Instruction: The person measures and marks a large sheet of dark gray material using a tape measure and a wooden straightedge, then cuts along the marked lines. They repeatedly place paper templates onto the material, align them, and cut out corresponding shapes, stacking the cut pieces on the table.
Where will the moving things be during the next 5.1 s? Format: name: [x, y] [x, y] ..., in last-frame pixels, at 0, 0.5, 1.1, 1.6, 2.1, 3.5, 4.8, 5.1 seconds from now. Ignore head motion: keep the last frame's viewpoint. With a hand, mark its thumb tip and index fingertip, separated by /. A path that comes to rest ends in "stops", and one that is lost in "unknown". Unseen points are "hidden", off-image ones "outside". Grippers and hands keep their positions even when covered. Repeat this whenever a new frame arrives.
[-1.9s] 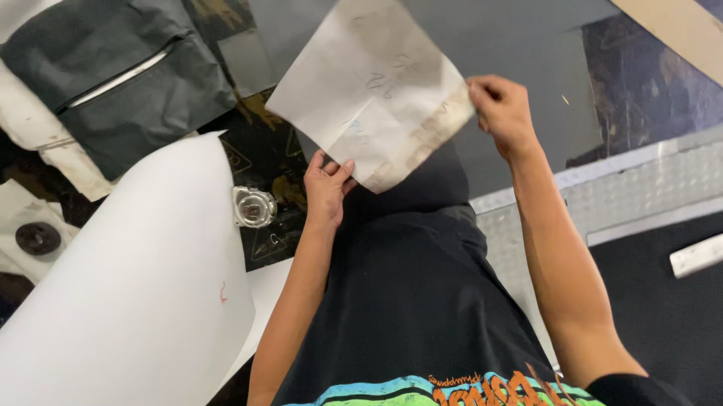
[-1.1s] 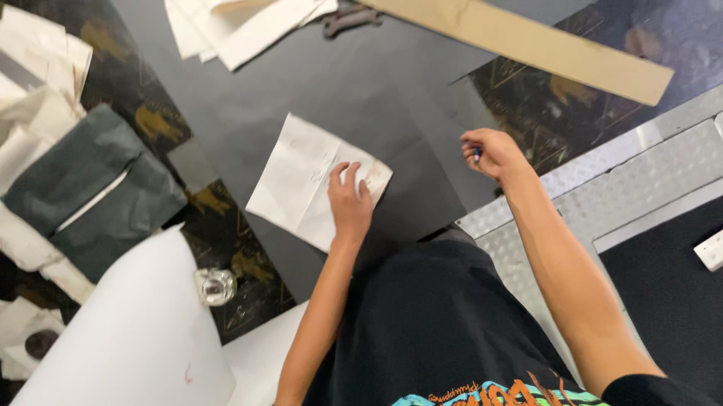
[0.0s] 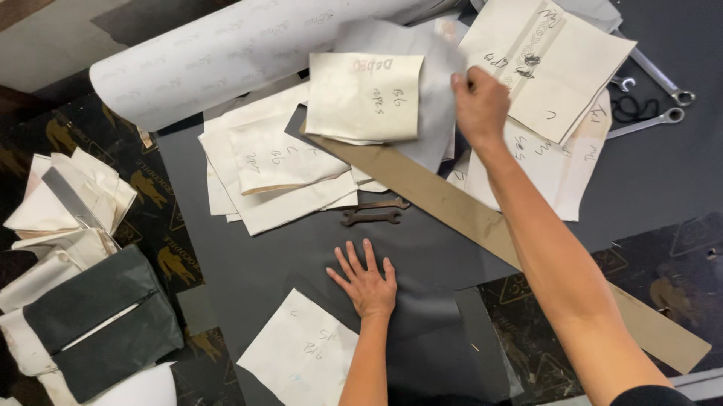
tapered dark gray material piece: [432, 96] [509, 86] [521, 97] [521, 97] [521, 97] [521, 97] [521, 97] hidden
notched gray material piece with white backing: [298, 122] [298, 122] [326, 115] [230, 205] [229, 292] [235, 291] [305, 246] [305, 246]
dark gray material panel with white thread: hidden hidden hidden [446, 157] [446, 157] [446, 157] [442, 180] [397, 262]
left hand: [385, 261]/[364, 241] [375, 256]/[359, 239] [319, 105]/[328, 92] [213, 243]/[203, 233] [236, 339]/[206, 339] [251, 271]/[229, 253] [389, 279]/[372, 259] [393, 281]/[373, 262]
right hand: [454, 76]/[468, 91] [498, 32]/[500, 30] [411, 328]/[397, 319] [412, 312]/[418, 291] [361, 344]/[372, 315] [429, 353]/[436, 345] [440, 205]/[435, 201] [427, 268]/[429, 266]

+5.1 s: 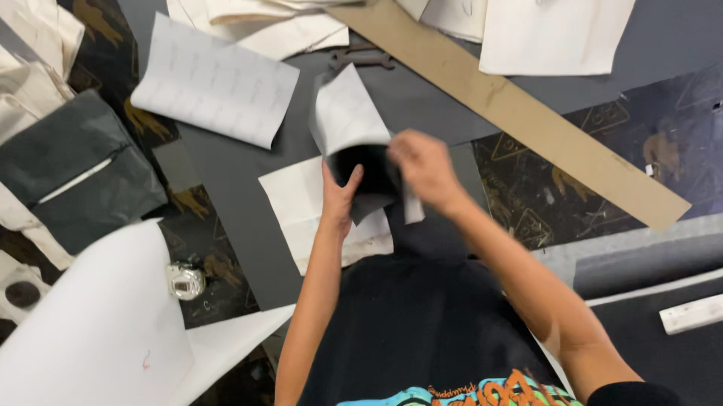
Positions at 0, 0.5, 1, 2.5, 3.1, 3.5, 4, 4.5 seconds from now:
square white paper template with stained edge: [316, 214] [316, 214] [316, 214] [282, 227] [284, 233] [222, 269] [300, 233] [418, 203]
dark gray material panel with white thread: [361, 144] [379, 153] [386, 155] [362, 174] [370, 173] [367, 172] [388, 153] [356, 130]
left hand: [356, 167]/[336, 148] [316, 209]/[306, 187] [305, 215]/[300, 191] [303, 260]/[293, 247] [259, 257]/[245, 248] [185, 299]/[176, 287] [251, 254]/[238, 234] [334, 176]/[301, 169]
right hand: [394, 147]/[397, 145] [460, 152]/[458, 143] [473, 151]/[464, 147] [417, 126]/[412, 118] [446, 185]/[446, 168] [441, 171]/[442, 155] [421, 165]/[439, 146] [470, 191]/[471, 185]

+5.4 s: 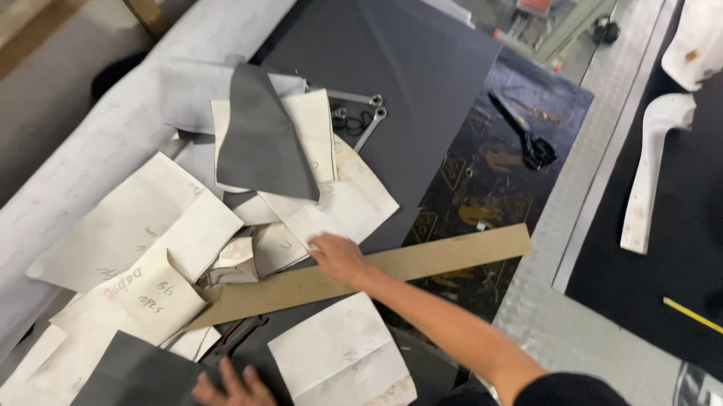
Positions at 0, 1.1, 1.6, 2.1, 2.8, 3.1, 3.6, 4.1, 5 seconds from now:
dark gray material panel with blue markings: [194, 158] [181, 139] [163, 149] [228, 228] [297, 311] [308, 319] [312, 323] [313, 322] [250, 391]
right hand: [312, 252]/[312, 245] [207, 186]/[188, 167] [178, 161]/[181, 157] unknown

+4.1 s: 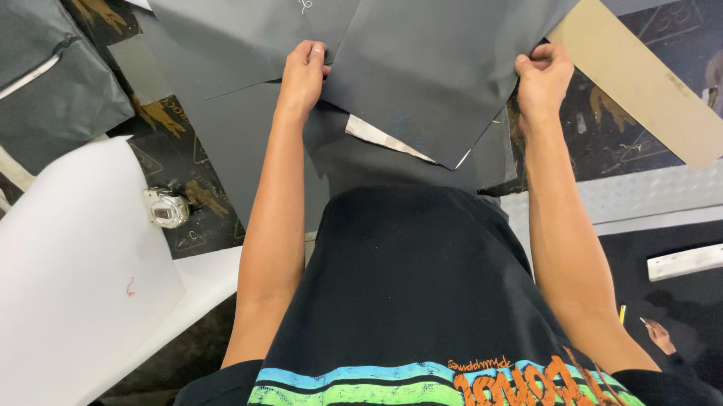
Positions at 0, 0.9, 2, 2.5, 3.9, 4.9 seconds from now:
square white paper template with stained edge: [382, 138] [382, 138] [502, 50] [509, 86] [500, 58] [500, 58]
dark gray material panel with blue markings: [435, 70] [329, 68] [321, 70] stops
left hand: [319, 44]/[326, 49] [240, 92]/[238, 89] [240, 119]/[214, 100] outside unknown
right hand: [519, 58]/[531, 52] [439, 10]/[449, 9] [566, 63]/[569, 50] [599, 42]/[609, 27] outside [445, 80]/[455, 65]

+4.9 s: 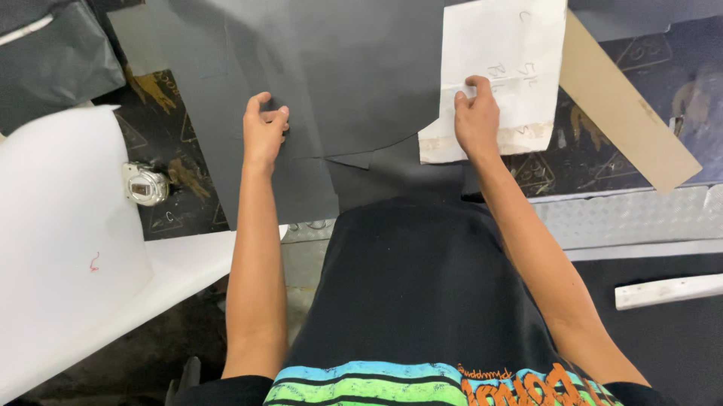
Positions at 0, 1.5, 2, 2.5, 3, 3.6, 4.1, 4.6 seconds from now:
dark gray material panel with blue markings: [345, 160] [332, 50] outside outside outside stops
dark gray material panel with curved edge: [345, 73] outside outside outside outside stops
left hand: [286, 108]/[269, 93] [300, 4]/outside outside unknown
right hand: [461, 93]/[470, 80] [399, 75]/[422, 52] [393, 63]/[409, 43] [399, 68]/[415, 45] [428, 80]/[450, 51] outside unknown

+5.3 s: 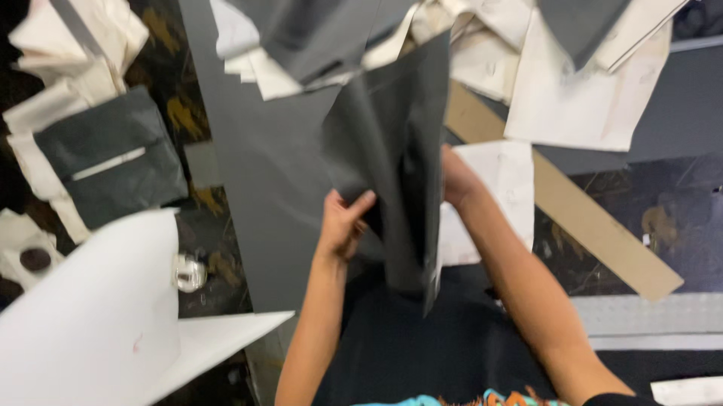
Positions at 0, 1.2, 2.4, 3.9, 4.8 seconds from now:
rectangular gray material piece with pale backing: [393, 158] [318, 185] [327, 175] [332, 167] [360, 142]
left hand: [373, 194]/[367, 183] [291, 202]/[289, 205] [278, 196]/[279, 198] [290, 201]/[283, 196] [342, 126]/[335, 122]
right hand: [418, 140]/[405, 148] [398, 192]/[398, 186] [411, 177]/[414, 170] [414, 175]/[420, 162] [336, 227]/[330, 205]

